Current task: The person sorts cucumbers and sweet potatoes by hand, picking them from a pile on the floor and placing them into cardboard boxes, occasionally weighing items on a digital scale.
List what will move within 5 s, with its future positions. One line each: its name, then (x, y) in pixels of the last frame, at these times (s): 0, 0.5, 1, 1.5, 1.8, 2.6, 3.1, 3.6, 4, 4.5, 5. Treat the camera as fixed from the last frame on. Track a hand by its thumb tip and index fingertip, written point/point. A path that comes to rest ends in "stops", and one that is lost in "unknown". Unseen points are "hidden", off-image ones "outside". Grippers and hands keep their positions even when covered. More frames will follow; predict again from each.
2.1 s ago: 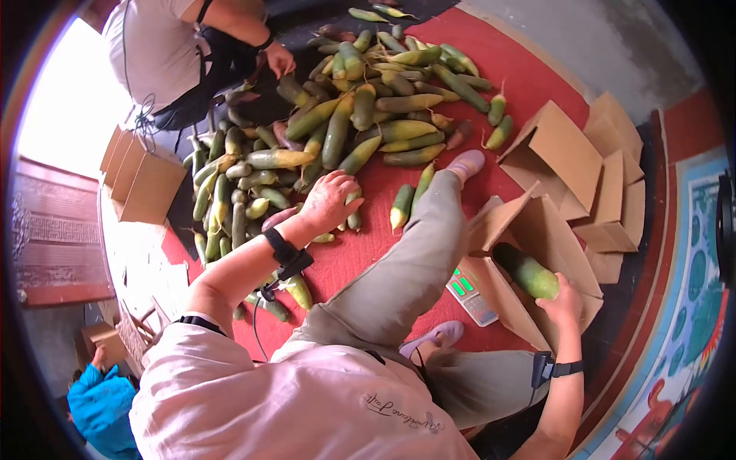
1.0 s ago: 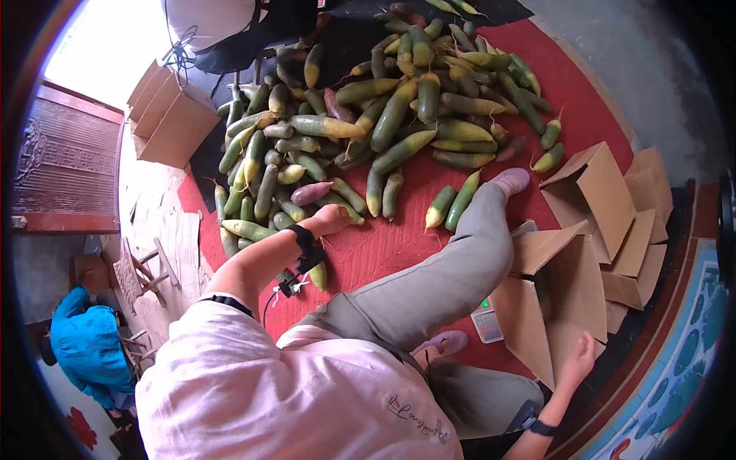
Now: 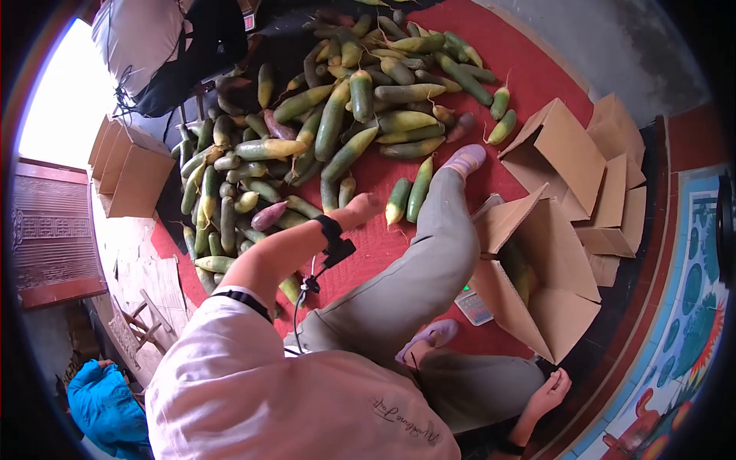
short green radish with round yellow end: (398, 200) (398, 200) (387, 195) (461, 158) (542, 264) (510, 259) stops
slim tapered green radish: (420, 189) (420, 189) (420, 189) (420, 189) (420, 189) (420, 189) (420, 189) (425, 179) (376, 216) (381, 267) (381, 267)
left hand: (384, 208)/(381, 205) (391, 233)/(390, 235) (386, 194)/(387, 200) (469, 180)/(457, 199) (569, 275)/(559, 285) (426, 182)/(424, 185) (401, 223)/(393, 217) (422, 211)/(407, 208) (350, 241)/(339, 236) (391, 261)/(396, 234) (391, 249)/(392, 234)

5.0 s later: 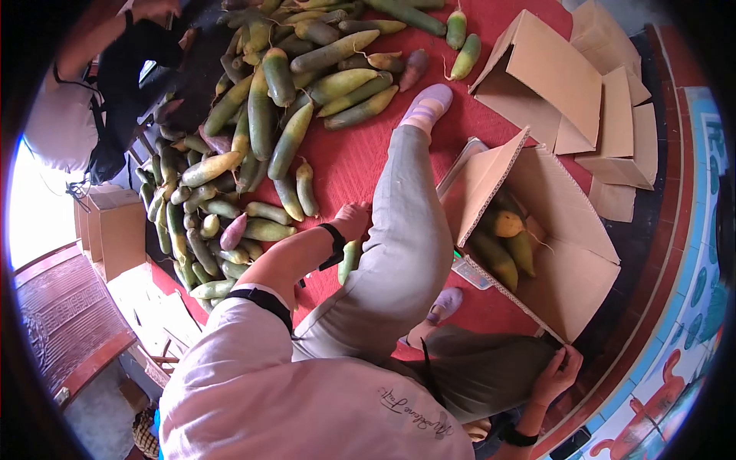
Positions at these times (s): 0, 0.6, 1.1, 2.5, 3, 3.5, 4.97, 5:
slim tapered green radish: (350, 260) (314, 258) (287, 264) (510, 245) (510, 245) (510, 245) hidden hidden
long pale green and yellow radish: (212, 168) (212, 168) (212, 168) (212, 168) (212, 168) (206, 177) (526, 256) (533, 260)
left hand: (370, 227)/(368, 209) (309, 259)/(296, 251) (233, 309)/(219, 307) (248, 223)/(248, 225) (248, 188)/(243, 175) (225, 176)/(227, 166) (552, 315)/(550, 269) (566, 309)/(564, 269)
right hand: (566, 352)/(567, 348) (567, 359)/(568, 358) (564, 371)/(565, 371) (561, 366)/(563, 362) (563, 360)/(564, 357) (564, 357)/(564, 354) (564, 373)/(566, 372) (565, 374)/(567, 373)

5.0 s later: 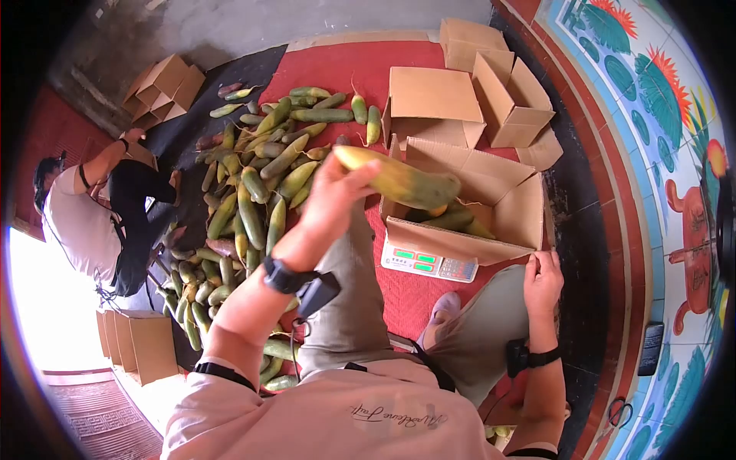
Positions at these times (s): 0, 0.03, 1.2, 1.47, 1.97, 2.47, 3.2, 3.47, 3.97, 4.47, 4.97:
long pale green and yellow radish: (399, 179) (411, 182) hidden hidden hidden (443, 234) (443, 234) (443, 234) hidden hidden hidden
long curved green radish: (276, 225) (276, 225) (276, 225) (276, 225) (276, 226) (284, 228) (290, 182) (396, 189) (457, 220) stops
left hand: (372, 160)/(370, 153) (391, 161)/(387, 154) (276, 263)/(278, 261) (274, 270)/(273, 270) (282, 252)/(268, 251) (292, 250)/(277, 250) (256, 208)/(267, 203) (353, 184)/(358, 184) (341, 178)/(345, 173) (264, 324)/(260, 313) (255, 311)/(247, 310)
right hand: (536, 257)/(537, 255) (536, 257)/(538, 255) (533, 257)/(534, 255) (531, 255)/(533, 253) (526, 248)/(529, 248) (524, 245)/(525, 245) (523, 246)/(523, 244) (527, 249)/(527, 247) (533, 255)/(533, 252) stops

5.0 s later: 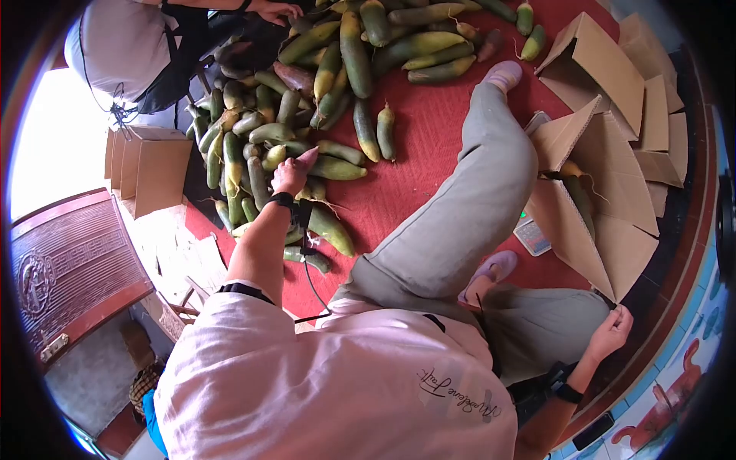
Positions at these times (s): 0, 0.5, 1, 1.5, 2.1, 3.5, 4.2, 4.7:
small purple sweet potato: (304, 162) (302, 162) (315, 182) (375, 101) (613, 183) (594, 193) stops
small green and yellow radish: hidden hidden hidden hidden hidden (288, 187) (292, 186) (313, 160)
left hand: (304, 166)/(294, 160) (317, 155)/(312, 149) (327, 169)/(319, 158) (361, 88)/(353, 83) (642, 198)/(641, 169) (321, 236)/(318, 230) (317, 206)/(316, 206) (299, 143)/(300, 155)

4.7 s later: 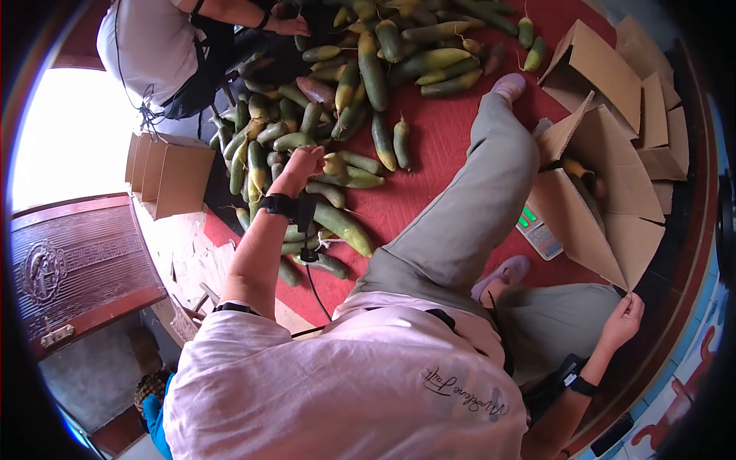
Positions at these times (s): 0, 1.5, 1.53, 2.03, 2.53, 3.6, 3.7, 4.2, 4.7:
small green and yellow radish: (333, 168) (589, 179) stops
thick light green radish: (340, 227) (340, 227) (340, 227) (340, 227) (340, 227) (346, 227) (346, 222) (371, 132) (631, 176)
left hand: (323, 147)/(324, 158) (656, 194)/(653, 189) (651, 181)/(648, 177) (333, 173)/(333, 172) (343, 243)/(339, 237) (339, 213)/(351, 218) (343, 212)/(352, 219) (376, 158)/(376, 129) (615, 179)/(641, 148)
right hand: (631, 295)/(632, 294) (631, 311)/(631, 309) (631, 310)/(631, 308) (631, 305)/(632, 302) (630, 300)/(631, 298) (629, 303)/(631, 301) (629, 301)/(630, 299) (631, 297)/(632, 296) (634, 303)/(636, 304)

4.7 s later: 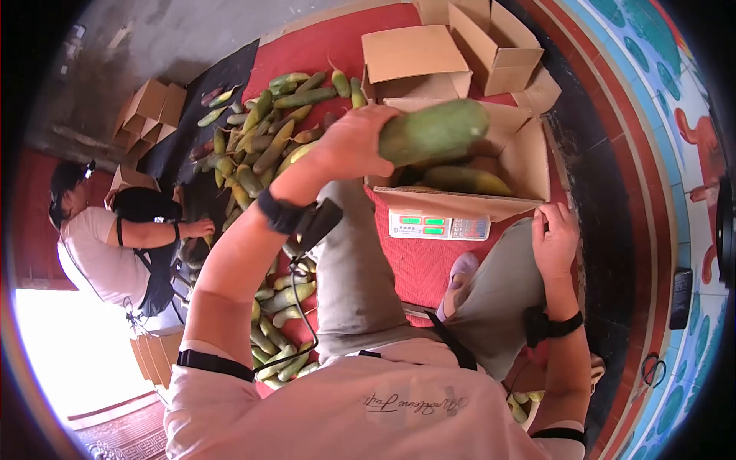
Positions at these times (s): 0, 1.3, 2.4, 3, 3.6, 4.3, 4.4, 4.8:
thick light green radish: (428, 132) (467, 145) stops
yellow-green radish with thin root: (247, 234) (247, 234) (247, 234) (249, 244) (234, 169) (397, 157) (395, 153) (394, 168)
left hand: (387, 164)/(394, 112) (270, 269)/(273, 270) (259, 259)/(256, 256) (250, 255)/(250, 255) (196, 183)/(207, 194) (383, 106)/(383, 126) (389, 112)/(388, 129) (388, 137)/(380, 139)

